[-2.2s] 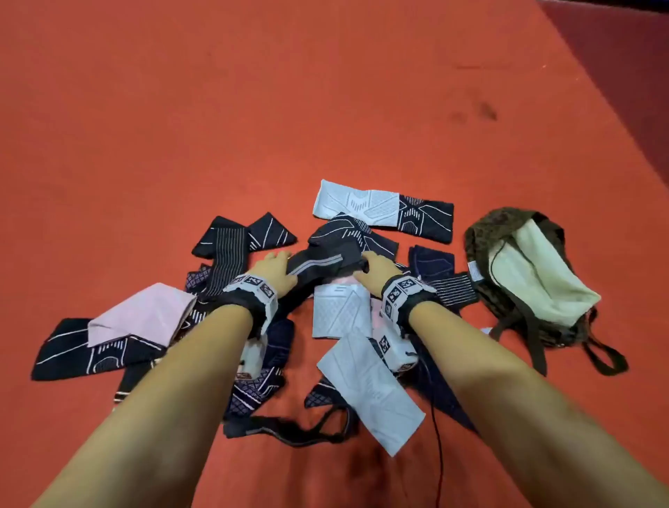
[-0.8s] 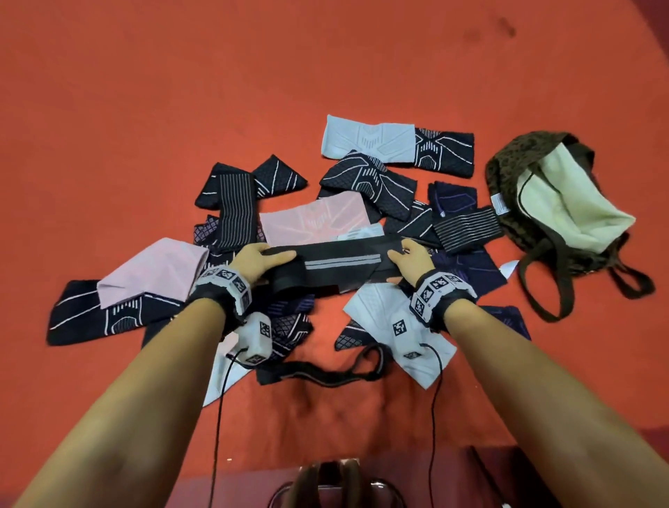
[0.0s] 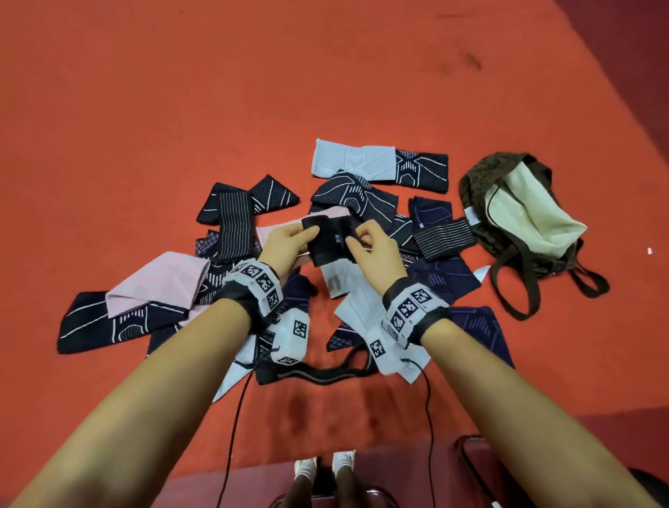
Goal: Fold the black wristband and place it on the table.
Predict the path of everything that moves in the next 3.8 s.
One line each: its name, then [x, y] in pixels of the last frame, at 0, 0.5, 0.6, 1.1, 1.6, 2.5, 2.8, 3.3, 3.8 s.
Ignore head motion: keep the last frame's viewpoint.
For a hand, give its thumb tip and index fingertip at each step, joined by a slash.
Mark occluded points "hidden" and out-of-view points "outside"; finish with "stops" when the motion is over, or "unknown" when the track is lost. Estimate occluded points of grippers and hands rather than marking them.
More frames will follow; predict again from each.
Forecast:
black wristband with gray stripes: [330, 239] [326, 257] [333, 254] [356, 262] [470, 310] [469, 358] stops
left hand: [318, 230]/[325, 227] [330, 250]/[321, 233] [324, 245]/[318, 222] [347, 269]/[337, 243] [460, 310]/[457, 297] [456, 336]/[445, 327] [439, 257]/[429, 242] [427, 241]/[408, 232] [418, 239]/[417, 232]
right hand: [349, 238]/[354, 242] [356, 270]/[343, 254] [362, 264]/[355, 247] [371, 262]/[370, 261] [486, 311]/[497, 310] [484, 339]/[501, 342] [478, 270]/[485, 259] [447, 239]/[464, 223] [456, 235]/[465, 231]

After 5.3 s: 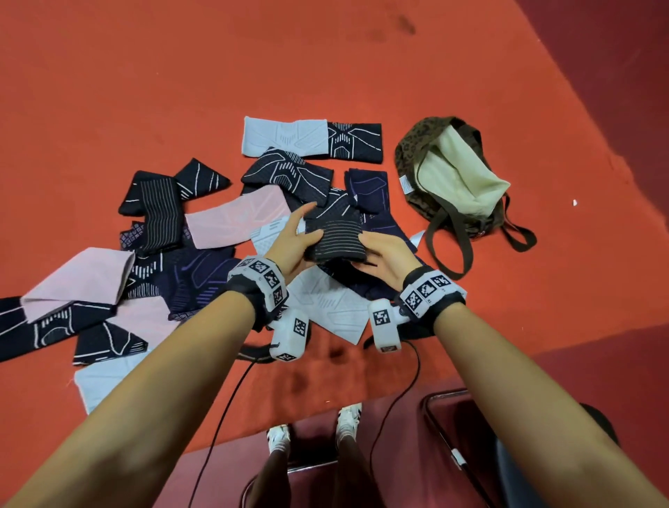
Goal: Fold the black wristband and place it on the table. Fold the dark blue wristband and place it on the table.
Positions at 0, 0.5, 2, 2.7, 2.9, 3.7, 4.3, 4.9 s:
black pinstriped wristband: [337, 240] [384, 294] [407, 323] [407, 323] [407, 323] [407, 323] hidden hidden
black wristband with gray stripes: [257, 354] [257, 354] [257, 354] [270, 343] [271, 301] [303, 243] [297, 229] [319, 247]
left hand: [322, 231]/[321, 209] [369, 285]/[359, 279] [261, 314]/[247, 305] [218, 342]/[215, 332] [206, 326]/[201, 308] [247, 259]/[241, 238] [281, 236]/[294, 225] [299, 242]/[304, 231]
right hand: [358, 236]/[351, 233] [395, 285]/[403, 291] [303, 300]/[311, 296] [299, 326]/[293, 325] [302, 298]/[301, 286] [352, 240]/[361, 232] [297, 239]/[309, 219] [338, 248]/[334, 245]

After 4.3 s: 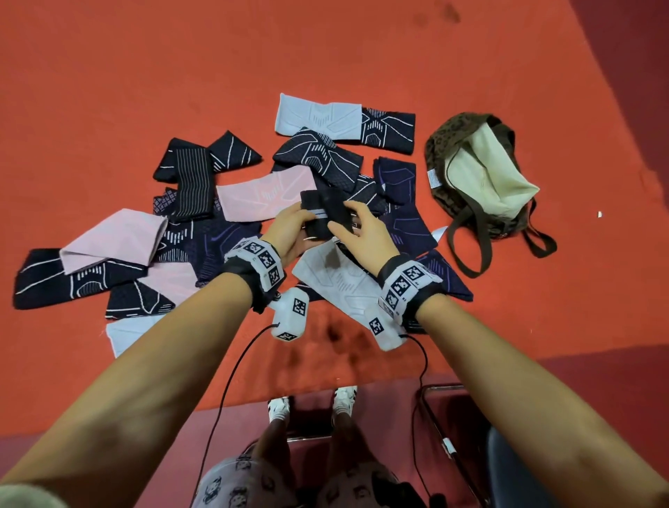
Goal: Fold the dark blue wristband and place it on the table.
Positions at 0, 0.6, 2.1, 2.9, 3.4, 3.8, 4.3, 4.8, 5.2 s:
black wristband with gray stripes: [326, 213] [345, 232] [417, 313] [415, 320] stops
black pinstriped wristband: [193, 182] [193, 182] [193, 182] [193, 182] [193, 182] [196, 182] [185, 180] [219, 178] [304, 208]
left hand: [315, 217]/[327, 208] [331, 226]/[336, 216] [409, 315]/[397, 296] [336, 239]/[317, 226] [186, 201]/[176, 197] [198, 203]/[181, 206] [176, 196]/[164, 194] [186, 188]/[180, 186] [292, 198]/[298, 198]
right hand: [331, 222]/[343, 204] [367, 235]/[362, 231] [435, 313]/[454, 317] [364, 245]/[373, 226] [232, 195]/[240, 183] [202, 164]/[207, 145] [204, 160]/[204, 151] [263, 168]/[263, 166] [316, 214]/[318, 211]

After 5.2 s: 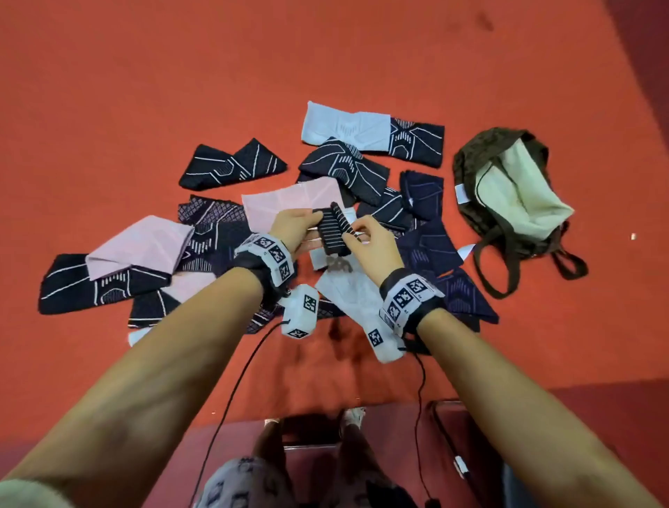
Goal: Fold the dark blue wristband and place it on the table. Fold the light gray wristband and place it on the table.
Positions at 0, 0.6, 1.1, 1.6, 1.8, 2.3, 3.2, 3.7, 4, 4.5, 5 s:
black pinstriped wristband: [333, 228] [411, 280] [414, 303] [458, 321] [463, 334] [455, 334] [450, 336] stops
dark blue wristband: [429, 249] [429, 249] [429, 249] [429, 249] [429, 249] [429, 249] [422, 257] [414, 256] [421, 248] [431, 221] [470, 223]
left hand: [320, 216]/[327, 217] [412, 271]/[404, 272] [397, 294]/[404, 289] [445, 316]/[458, 313] [446, 328]/[451, 326] [440, 328]/[427, 318] [399, 260]/[372, 249] [394, 259]/[387, 253] [406, 236]/[402, 225] [375, 218]/[375, 196] [456, 222]/[452, 219]
right hand: [344, 235]/[347, 232] [422, 289]/[408, 277] [457, 324]/[471, 309] [478, 313]/[465, 316] [466, 331]/[477, 336] [460, 329]/[481, 336] [445, 260]/[458, 246] [442, 258]/[445, 256] [448, 253]/[453, 254] [482, 210]/[489, 209] [509, 184]/[505, 163]

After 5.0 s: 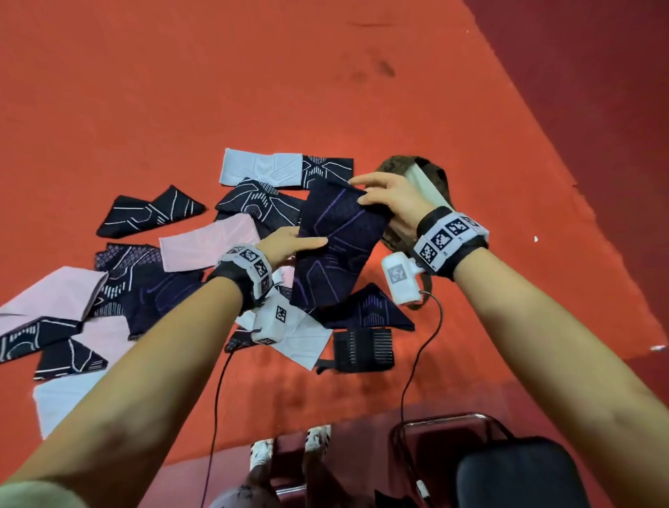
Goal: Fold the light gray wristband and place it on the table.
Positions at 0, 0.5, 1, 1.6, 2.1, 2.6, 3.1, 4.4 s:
dark blue wristband: [336, 241] [321, 257] [327, 257] [320, 279] [295, 311] [246, 363] [236, 383] [235, 384]
left hand: [326, 242]/[328, 239] [311, 249]/[314, 238] [307, 246]/[302, 240] [305, 264]/[302, 262] [280, 287]/[284, 292] [220, 361]/[219, 346] [221, 368]/[203, 379] [332, 314]/[339, 299]
right hand: [357, 204]/[349, 186] [345, 253]/[342, 217] [345, 232]/[350, 233] [340, 268]/[348, 260] [304, 296]/[312, 296] [258, 352]/[262, 354] [249, 379]/[260, 380] [390, 317]/[395, 313]

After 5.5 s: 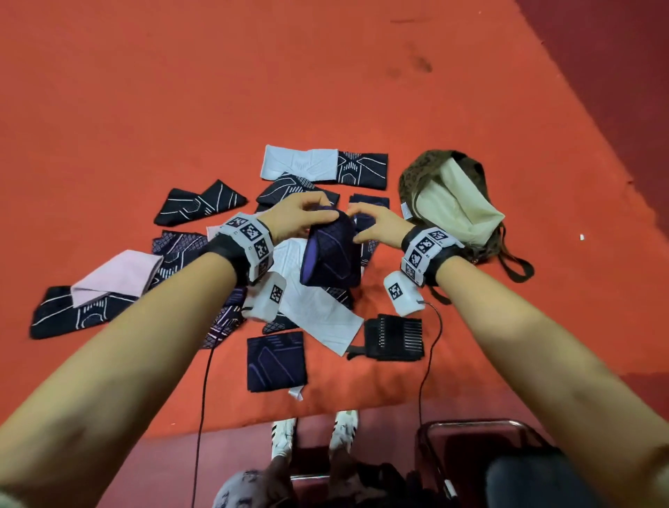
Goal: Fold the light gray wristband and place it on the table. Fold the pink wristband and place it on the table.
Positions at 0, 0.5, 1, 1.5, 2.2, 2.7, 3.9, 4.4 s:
dark blue wristband: [331, 249] [306, 236] [294, 249] [287, 255] [288, 295] [264, 335] [265, 357] [265, 357]
left hand: [336, 216]/[326, 217] [270, 194]/[252, 210] [264, 236]/[280, 237] [284, 232]/[273, 234] [290, 278]/[291, 280] [254, 331]/[257, 333] [201, 299]/[202, 298] [210, 285]/[204, 291]
right hand: [356, 243]/[346, 225] [347, 228]/[358, 233] [337, 237]/[319, 233] [294, 234]/[306, 233] [284, 264]/[294, 266] [283, 323]/[289, 318] [253, 301]/[260, 297] [241, 288]/[244, 284]

